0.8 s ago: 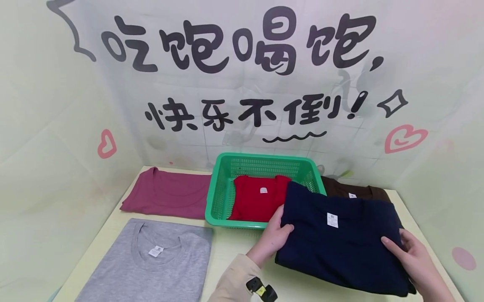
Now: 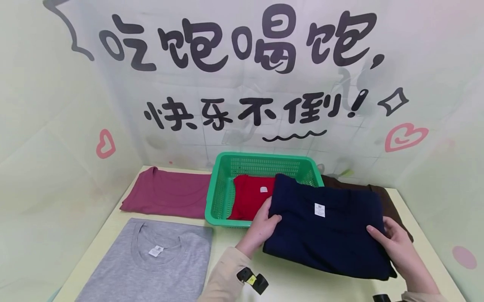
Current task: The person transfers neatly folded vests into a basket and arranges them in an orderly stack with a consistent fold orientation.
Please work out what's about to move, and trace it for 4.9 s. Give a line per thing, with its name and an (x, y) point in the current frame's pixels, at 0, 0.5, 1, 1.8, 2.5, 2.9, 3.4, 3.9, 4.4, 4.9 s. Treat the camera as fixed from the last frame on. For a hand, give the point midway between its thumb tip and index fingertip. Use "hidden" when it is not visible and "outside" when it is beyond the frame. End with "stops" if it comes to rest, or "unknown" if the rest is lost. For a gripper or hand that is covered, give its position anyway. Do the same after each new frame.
folded navy vest: (327, 227) (316, 219) (303, 210) (282, 199) (274, 191) (270, 188) stops
left hand: (273, 203) (264, 198) (252, 193) (235, 186) (228, 181) (226, 178) stops
right hand: (360, 222) (348, 214) (335, 205) (314, 191) (304, 183) (299, 178) (297, 181) (295, 179) (293, 183) (292, 186)

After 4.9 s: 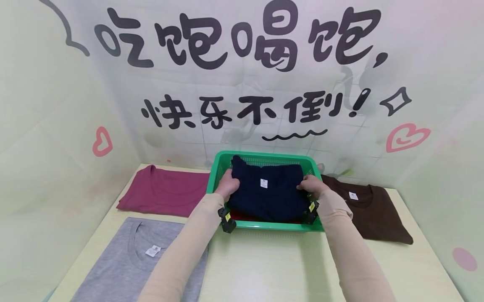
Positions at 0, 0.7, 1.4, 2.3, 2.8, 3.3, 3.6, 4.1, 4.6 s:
left hand: (228, 175) (228, 179) (228, 183) (228, 186) (230, 193) (226, 196) (216, 200) (189, 212) (151, 221)
right hand: (292, 186) (292, 189) (292, 188) (285, 191) (276, 199) (266, 210) (260, 219) (237, 235) (221, 247)

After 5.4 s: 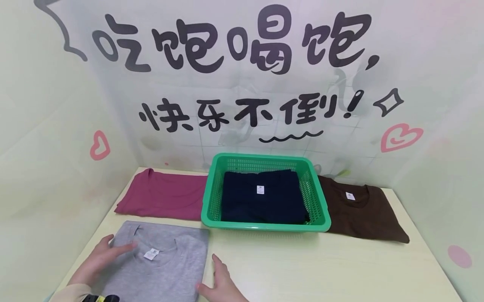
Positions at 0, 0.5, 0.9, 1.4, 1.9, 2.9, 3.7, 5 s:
left hand: (116, 238) (116, 246) (118, 250) (114, 251) (113, 251) (114, 248) (115, 248) (109, 247)
right hand: (199, 269) (195, 267) (193, 263) (190, 261) (190, 263) (187, 261) (184, 258) (182, 266)

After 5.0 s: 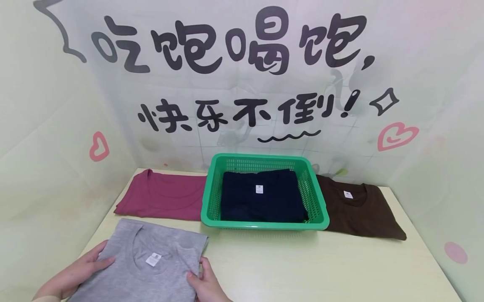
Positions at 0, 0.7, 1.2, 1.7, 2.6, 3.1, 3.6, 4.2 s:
folded gray vest: (144, 273) (139, 268) (138, 261) (146, 252) (176, 236) (191, 227) (209, 220) (225, 212)
left hand: (109, 248) (103, 242) (107, 234) (113, 226) (142, 210) (153, 204) (168, 197) (184, 190)
right hand: (182, 265) (180, 262) (183, 255) (193, 244) (219, 223) (232, 215) (247, 206) (262, 196)

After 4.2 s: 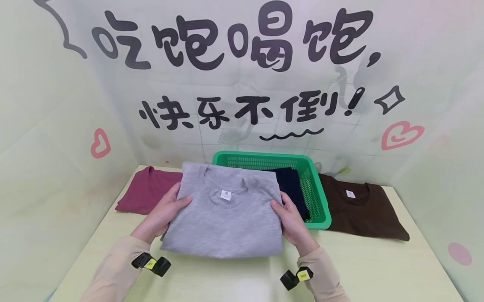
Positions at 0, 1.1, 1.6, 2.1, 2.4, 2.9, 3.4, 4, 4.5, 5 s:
folded gray vest: (226, 211) (257, 195) (265, 191) (268, 187) (268, 186) (266, 188) (265, 189) stops
left hand: (185, 188) (215, 175) (222, 170) (226, 166) (227, 166) (229, 169) (230, 172) (230, 174) stops
right hand: (263, 195) (288, 177) (294, 172) (297, 169) (296, 169) (291, 171) (288, 173) (288, 175) unknown

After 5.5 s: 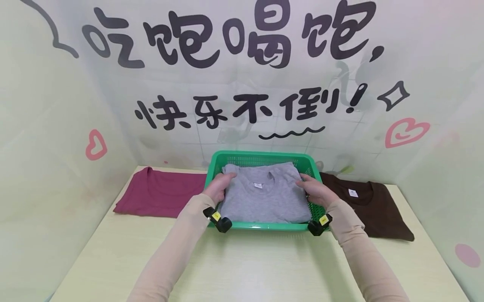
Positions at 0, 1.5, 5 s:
left hand: (224, 174) (255, 199) (326, 218)
right hand: (291, 177) (317, 205) unknown

